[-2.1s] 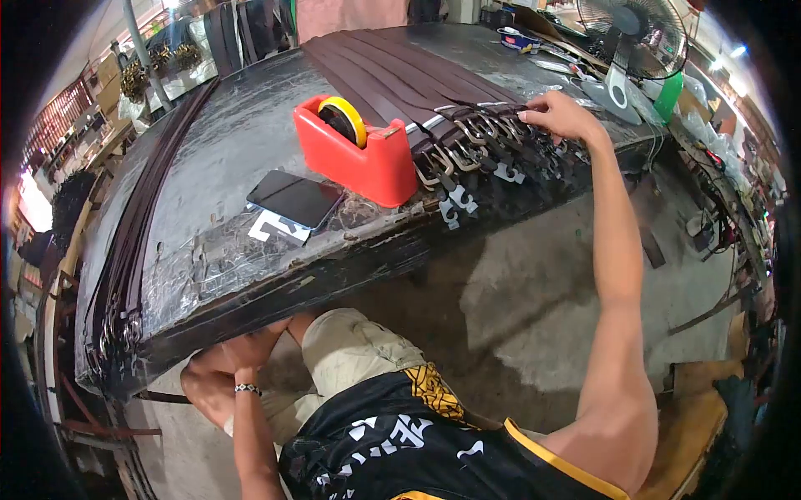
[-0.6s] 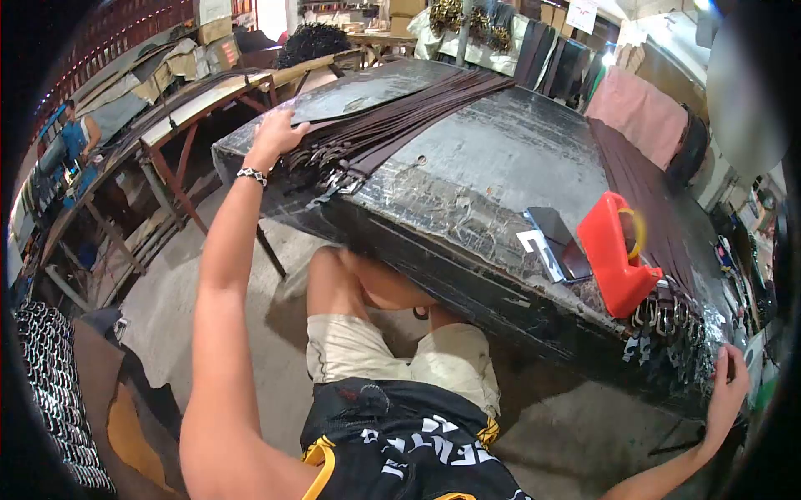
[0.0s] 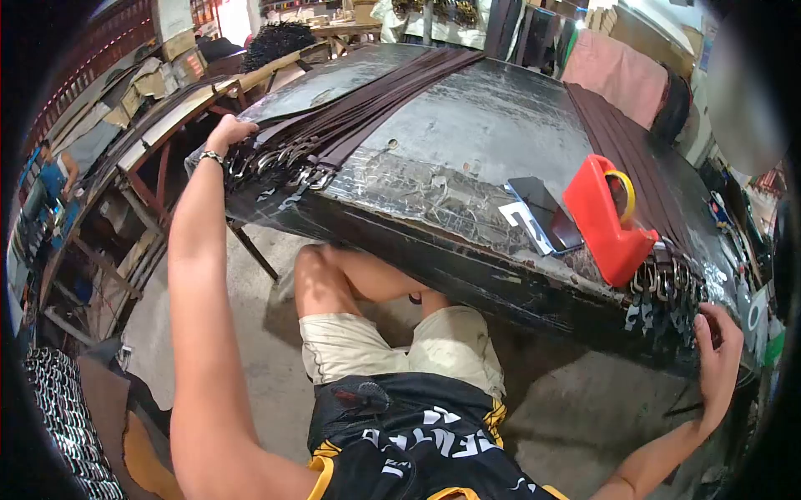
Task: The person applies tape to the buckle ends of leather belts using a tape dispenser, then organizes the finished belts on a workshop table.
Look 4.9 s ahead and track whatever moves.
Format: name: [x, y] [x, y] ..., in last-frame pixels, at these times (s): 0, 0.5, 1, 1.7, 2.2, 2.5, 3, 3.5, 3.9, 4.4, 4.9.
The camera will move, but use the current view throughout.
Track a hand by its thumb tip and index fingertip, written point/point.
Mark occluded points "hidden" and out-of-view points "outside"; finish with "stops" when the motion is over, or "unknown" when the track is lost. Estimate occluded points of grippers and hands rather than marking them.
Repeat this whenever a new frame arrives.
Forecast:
brown leather belt with buckle: [330, 101] [366, 81] [410, 144] [397, 165] [388, 181] [379, 214] [368, 238] stops
gray and white paper label strip: hidden hidden hidden [530, 227] [508, 238] [407, 264] [361, 289] stops
left hand: [255, 128]/[241, 137] [323, 67]/[296, 66] [407, 212]/[379, 210] [391, 242]/[394, 234] [381, 260]/[388, 257] [375, 288]/[382, 286] [358, 301]/[364, 293] [360, 295]/[364, 296] [361, 294]/[364, 296] [363, 295]/[367, 296] [352, 290]/[352, 286]
right hand: [703, 322]/[707, 310] [622, 307]/[624, 287] [539, 266]/[546, 254] [548, 245]/[549, 238] [536, 241]/[541, 227] [436, 269]/[438, 263] [385, 288]/[389, 274] [386, 289]/[388, 279] [402, 287]/[404, 280] [381, 293]/[384, 291] [379, 291]/[379, 292]

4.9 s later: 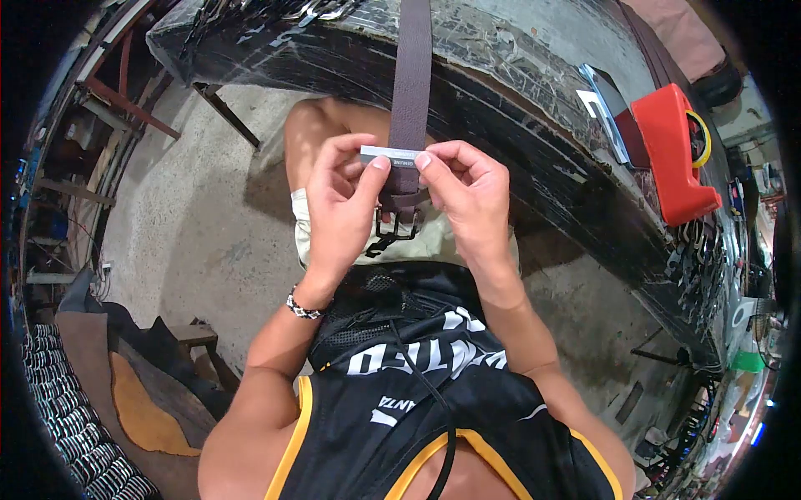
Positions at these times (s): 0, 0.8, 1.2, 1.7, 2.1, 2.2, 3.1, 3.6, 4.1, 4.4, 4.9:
left hand: [383, 156]/[380, 149] [383, 158]/[388, 156] [395, 159]/[399, 159] [394, 161]/[397, 156] [395, 163]/[399, 160] [395, 162]/[400, 160] [387, 162]/[418, 173] [393, 164]/[405, 172] [386, 164]/[399, 176] [395, 175]/[402, 175] [394, 175]/[377, 144]
right hand: [422, 160]/[418, 161] [420, 158]/[416, 158] [425, 156]/[420, 159] [423, 158]/[420, 166] [423, 157]/[419, 166] [423, 157]/[419, 166] [420, 159]/[417, 163] [409, 163]/[416, 169] [413, 169]/[417, 165] stops

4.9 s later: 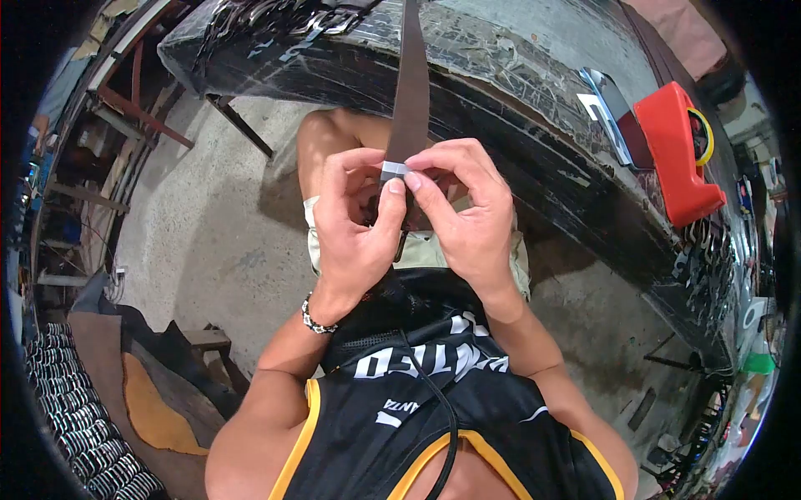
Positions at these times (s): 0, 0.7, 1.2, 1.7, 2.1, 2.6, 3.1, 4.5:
left hand: [399, 183]/[382, 154] [399, 185]/[380, 164] [397, 181]/[378, 161] [397, 183]/[378, 162] [397, 181]/[379, 158] [394, 180]/[376, 161] [387, 176]/[378, 158] [387, 170]/[392, 183]
right hand: [416, 180]/[417, 165] [417, 183]/[419, 172] [416, 182]/[416, 170] [415, 182]/[415, 168] [415, 180]/[415, 166] [414, 181]/[413, 168] [416, 180]/[418, 171] [416, 179]/[425, 187]

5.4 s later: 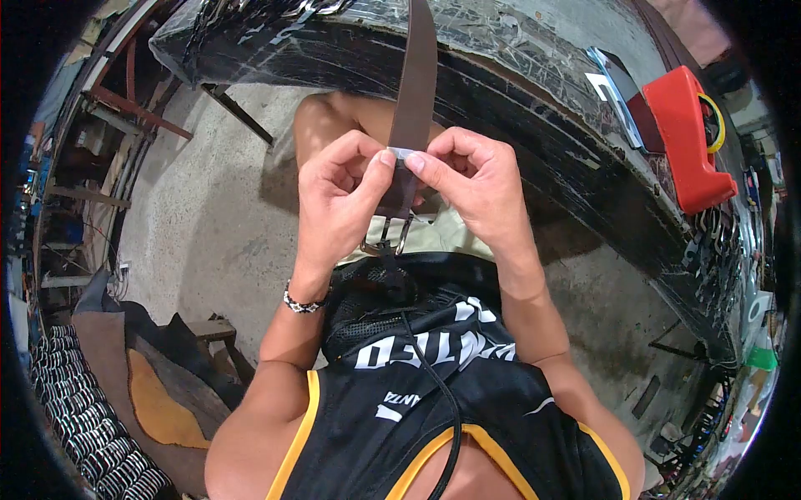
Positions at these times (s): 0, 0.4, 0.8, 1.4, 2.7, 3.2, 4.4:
brown leather belt with buckle: [417, 87] [417, 86] [418, 87] [424, 86] [436, 46] [449, 29] [452, 30]
gray and white paper label strip: [400, 156] [400, 155] [399, 156] [399, 155] [402, 159] [413, 160] [417, 159]
piece of clear tape: hidden hidden hidden hidden hidden [727, 166] [731, 196]
left hand: [392, 154]/[394, 166] [389, 152]/[394, 162] [391, 154]/[395, 163] [398, 174]/[408, 169] [396, 166]/[403, 169] [408, 167]/[411, 177] [411, 168]/[418, 174]

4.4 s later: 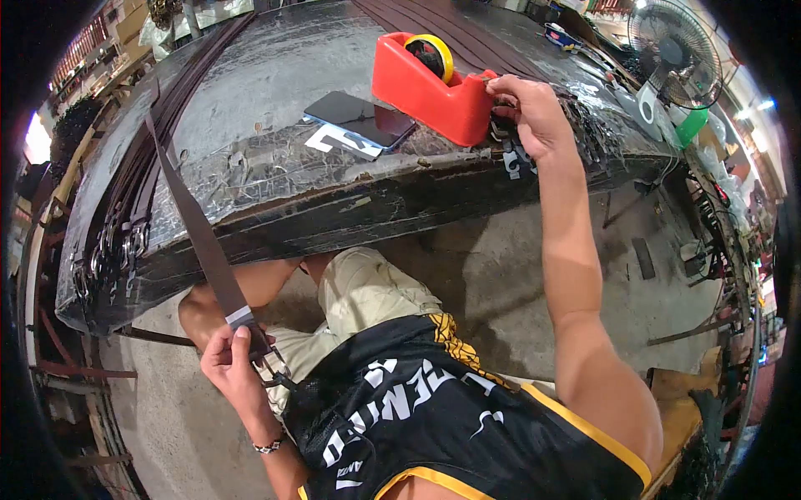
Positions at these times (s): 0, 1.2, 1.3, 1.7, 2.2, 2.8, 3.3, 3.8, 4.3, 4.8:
brown leather belt with buckle: [194, 222] [207, 248] [210, 254] [214, 270] [196, 272] [196, 270] [208, 293] [206, 286] [209, 282] [210, 279]
gray and white paper label strip: [240, 319] [241, 317] [241, 316] [240, 318] [228, 325] [229, 326] [222, 327] [230, 324] [233, 321] [236, 320]
piece of clear tape: [489, 85] [363, 162] [315, 213] [263, 299] [226, 330] [225, 329] [224, 327] [239, 315] [242, 313] [231, 317]
right hand: [495, 80]/[490, 84] [375, 150]/[369, 146] [321, 201]/[314, 196] [265, 306]/[252, 268] [231, 323]/[198, 306] [228, 324]/[201, 306] [226, 324]/[199, 294] [240, 302]/[233, 293] [242, 313]/[250, 311] [226, 327]/[233, 326]

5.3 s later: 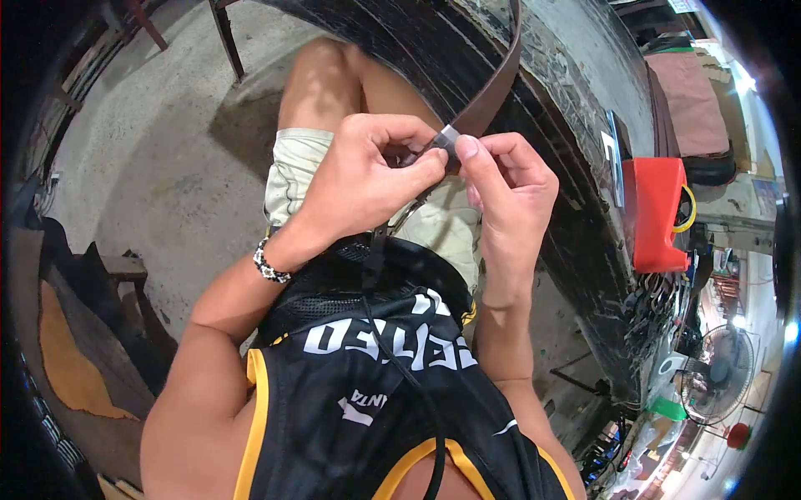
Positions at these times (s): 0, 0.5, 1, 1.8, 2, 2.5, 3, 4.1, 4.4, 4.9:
left hand: [442, 158]/[440, 158] [442, 156]/[436, 162] [441, 160]/[440, 158] [433, 151]/[439, 154] [429, 149]/[434, 155] [442, 143]/[440, 154] [438, 130]/[448, 152] [422, 124]/[425, 131] [438, 138]/[434, 134] [452, 138]/[446, 143]

